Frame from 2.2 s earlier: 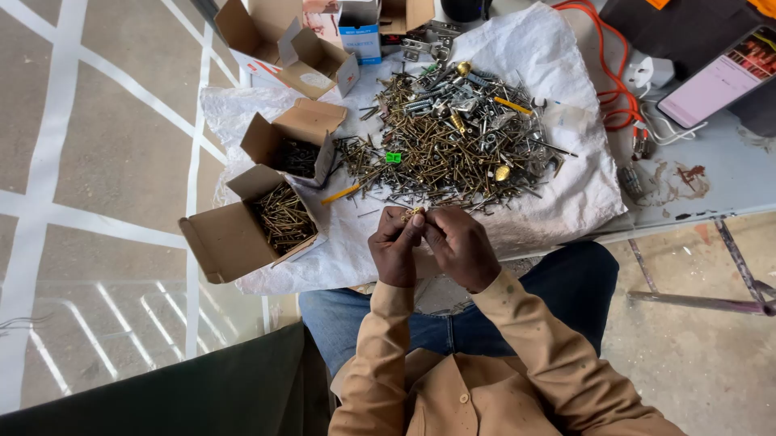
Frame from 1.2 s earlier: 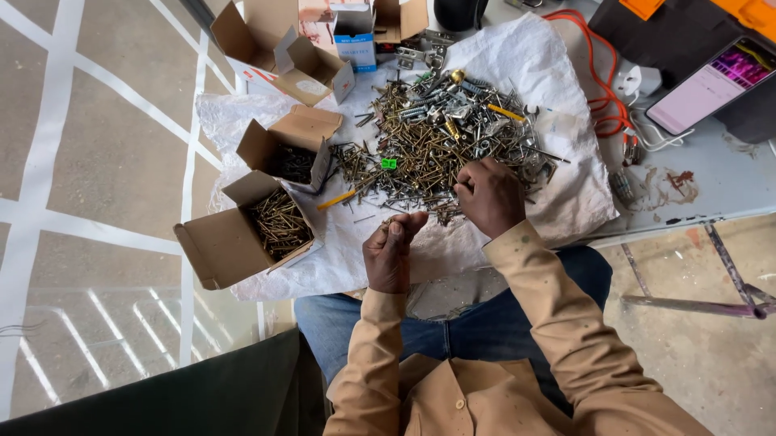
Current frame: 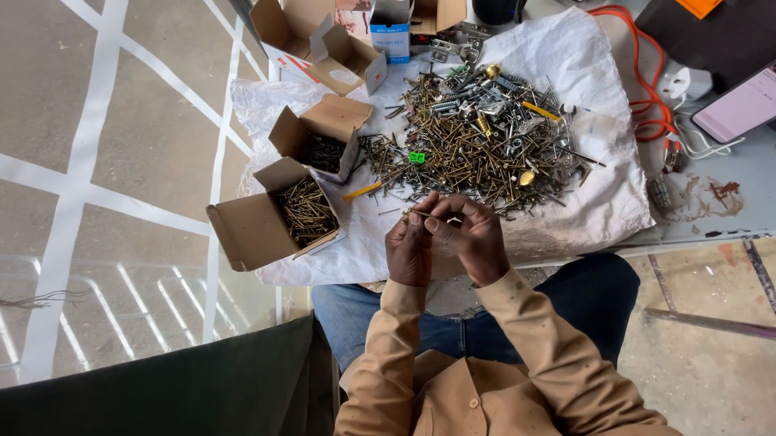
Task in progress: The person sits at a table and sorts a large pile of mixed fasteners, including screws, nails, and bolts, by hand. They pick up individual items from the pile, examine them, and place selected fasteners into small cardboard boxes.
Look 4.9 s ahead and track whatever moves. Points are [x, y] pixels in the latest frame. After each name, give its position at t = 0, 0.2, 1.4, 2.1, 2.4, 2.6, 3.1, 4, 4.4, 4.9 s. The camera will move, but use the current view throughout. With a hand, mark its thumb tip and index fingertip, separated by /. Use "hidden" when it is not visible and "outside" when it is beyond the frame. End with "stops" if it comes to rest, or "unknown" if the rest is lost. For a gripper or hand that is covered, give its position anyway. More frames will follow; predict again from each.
brass screw: hidden hidden [449, 216] [443, 211] [423, 212] [422, 210] hidden hidden hidden hidden
brass screw: hidden hidden hidden hidden hidden hidden hidden hidden [462, 202] [445, 206]
left hand: [416, 213]/[429, 200] [417, 214]/[430, 201] [411, 223]/[426, 219] [422, 216]/[433, 209] [420, 215]/[431, 202] [422, 215]/[431, 202] [418, 218]/[427, 211] [418, 215]/[424, 208] [429, 214]/[432, 207] [426, 212]/[430, 203]
right hand: [428, 218]/[435, 215] [426, 218]/[433, 216] [456, 212]/[453, 212] [451, 214]/[449, 208] [435, 214]/[435, 212] [434, 214]/[435, 212] [493, 185]/[491, 183] [490, 193]/[484, 188] [466, 206]/[463, 193] [444, 208]/[447, 197]

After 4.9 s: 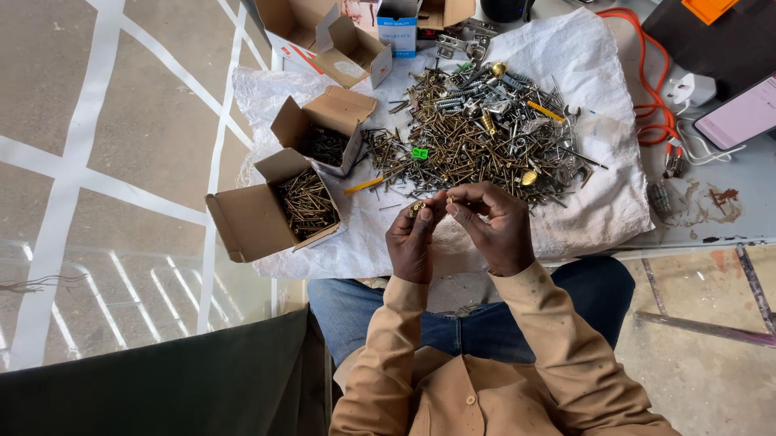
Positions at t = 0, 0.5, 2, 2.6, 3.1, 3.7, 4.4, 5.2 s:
first bunch of brass screws: [417, 208] [406, 207] [317, 212] hidden hidden hidden hidden hidden
second bunch of brass screws: hidden hidden hidden hidden hidden hidden [487, 191] [464, 196]
brass screw: [449, 201] [413, 206] hidden hidden hidden hidden hidden hidden
left hand: [428, 207]/[433, 198] [417, 207]/[422, 195] [361, 211]/[392, 187] [426, 210]/[440, 211] [493, 237]/[488, 241] [495, 236]/[487, 243] [488, 211]/[480, 193] [463, 202]/[462, 195]
right hand: [448, 203]/[451, 192] [420, 214]/[417, 211] [317, 210]/[329, 211] [436, 187]/[432, 186] [467, 183]/[462, 170] [477, 165]/[482, 161] [488, 189]/[483, 183] [469, 198]/[465, 189]

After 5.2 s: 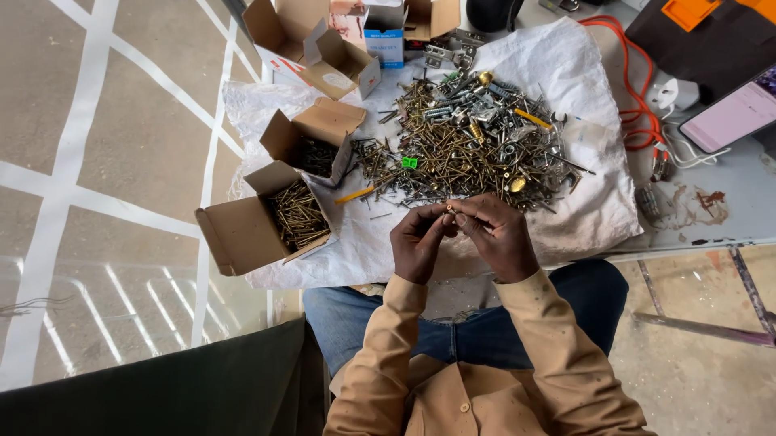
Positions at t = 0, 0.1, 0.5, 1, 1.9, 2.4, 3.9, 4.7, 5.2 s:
second bunch of brass screws: [451, 210] [451, 210] [450, 215] [428, 218] [428, 218] [435, 217] [433, 215] [412, 210] [417, 204]
brass screw: hidden hidden hidden hidden [465, 185] [447, 208] [437, 212] hidden hidden
left hand: [450, 215]/[449, 208] [448, 216]/[446, 207] [453, 226]/[445, 209] [432, 216]/[431, 208] [438, 219]/[434, 214] [446, 219]/[440, 213] [439, 220]/[436, 201] [410, 208]/[418, 203] [415, 204]/[420, 200]
right hand: [455, 211]/[451, 203] [455, 213]/[451, 202] [451, 225]/[450, 208] [461, 178]/[464, 172] [464, 190]/[465, 185] [446, 213]/[450, 205] [436, 216]/[433, 227] [448, 186]/[448, 177] [448, 170]/[448, 164]

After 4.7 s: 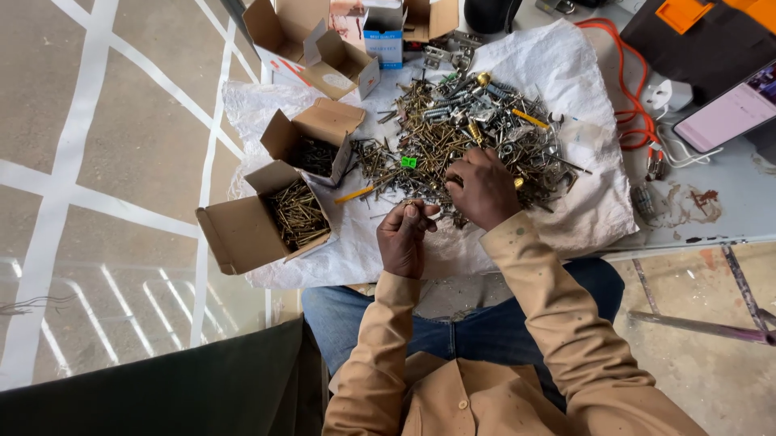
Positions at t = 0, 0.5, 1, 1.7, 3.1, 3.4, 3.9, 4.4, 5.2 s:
second bunch of brass screws: [415, 208] [420, 202] [427, 207] [416, 200] [408, 200] [412, 202] [417, 199] [425, 199] [424, 189]
brass screw: hidden [453, 166] [435, 206] hidden hidden hidden hidden hidden hidden
left hand: [413, 206]/[421, 201] [418, 202]/[423, 198] [426, 205]/[430, 205] [411, 196]/[418, 194] [399, 192]/[412, 183] [402, 190]/[416, 186] [412, 192]/[425, 185] [416, 189]/[432, 187] [413, 178]/[427, 185]
right hand: [450, 184]/[450, 176] [451, 168]/[451, 162] [442, 210]/[442, 203] [502, 176]/[501, 177] [422, 195]/[427, 193] [434, 197]/[437, 203] [444, 203]/[447, 208] [456, 197]/[456, 206] [445, 178]/[443, 173]

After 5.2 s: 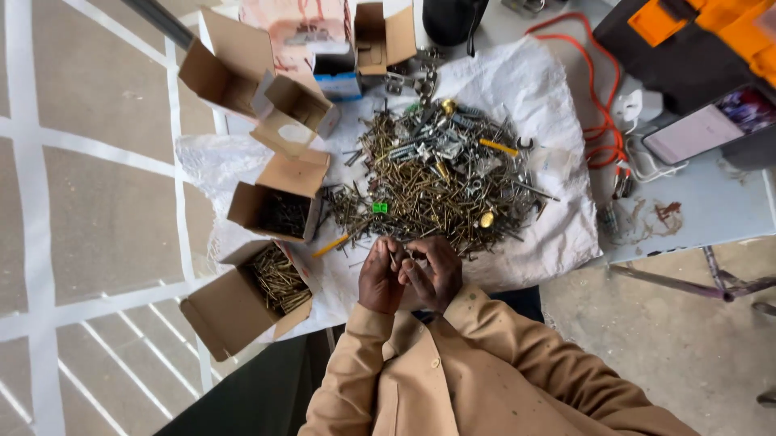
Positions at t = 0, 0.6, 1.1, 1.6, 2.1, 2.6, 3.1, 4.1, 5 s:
second bunch of brass screws: [392, 252] [353, 257] [366, 275] [359, 313] [346, 406] [413, 375] [405, 292] [460, 279] [439, 256]
left hand: [380, 242]/[395, 247] [351, 250]/[362, 252] [360, 269]/[372, 266] [348, 314]/[362, 308] [338, 406]/[350, 401] [403, 371]/[417, 365] [391, 284]/[409, 294] [450, 257]/[458, 282] [433, 237]/[442, 264]
right hand: [408, 261]/[407, 247] [478, 230]/[482, 231] [474, 238]/[484, 232] [482, 237]/[490, 233] [483, 244]/[493, 241] [490, 264]/[493, 268] [468, 257]/[475, 253] [487, 245]/[495, 227] [483, 222]/[484, 221]

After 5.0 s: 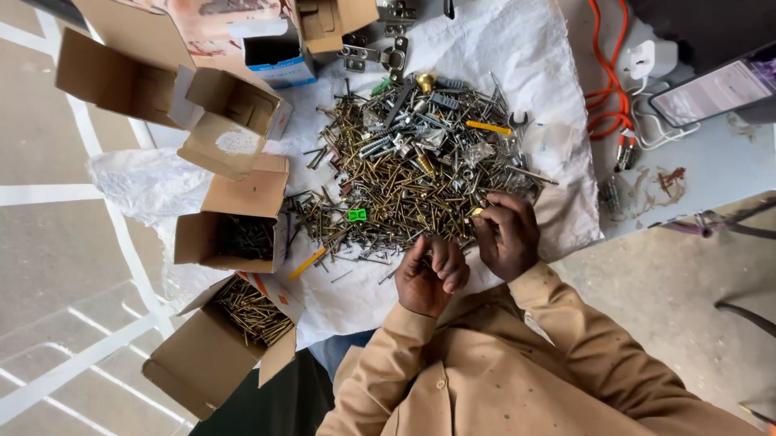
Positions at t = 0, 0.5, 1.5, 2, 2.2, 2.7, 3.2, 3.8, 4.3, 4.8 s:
second bunch of brass screws: [430, 260] [394, 271] [417, 312] [449, 326] [447, 322] [423, 296] [420, 289] [405, 256] [424, 269] [419, 273]
left hand: [421, 239]/[434, 269] [375, 250]/[391, 280] [383, 305]/[406, 293] [398, 346]/[426, 285] [402, 330]/[427, 278] [399, 297]/[409, 284] [397, 289]/[405, 270] [380, 253]/[394, 229] [381, 260]/[417, 215] [399, 271]/[408, 242]
right hand: [479, 216]/[480, 214] [505, 209]/[499, 202] [538, 211]/[533, 200] [511, 289]/[496, 275] [484, 308]/[472, 306] [487, 201]/[483, 182] [455, 222]/[453, 206] [455, 211]/[454, 207] [441, 264]/[434, 254] [475, 193]/[472, 179]

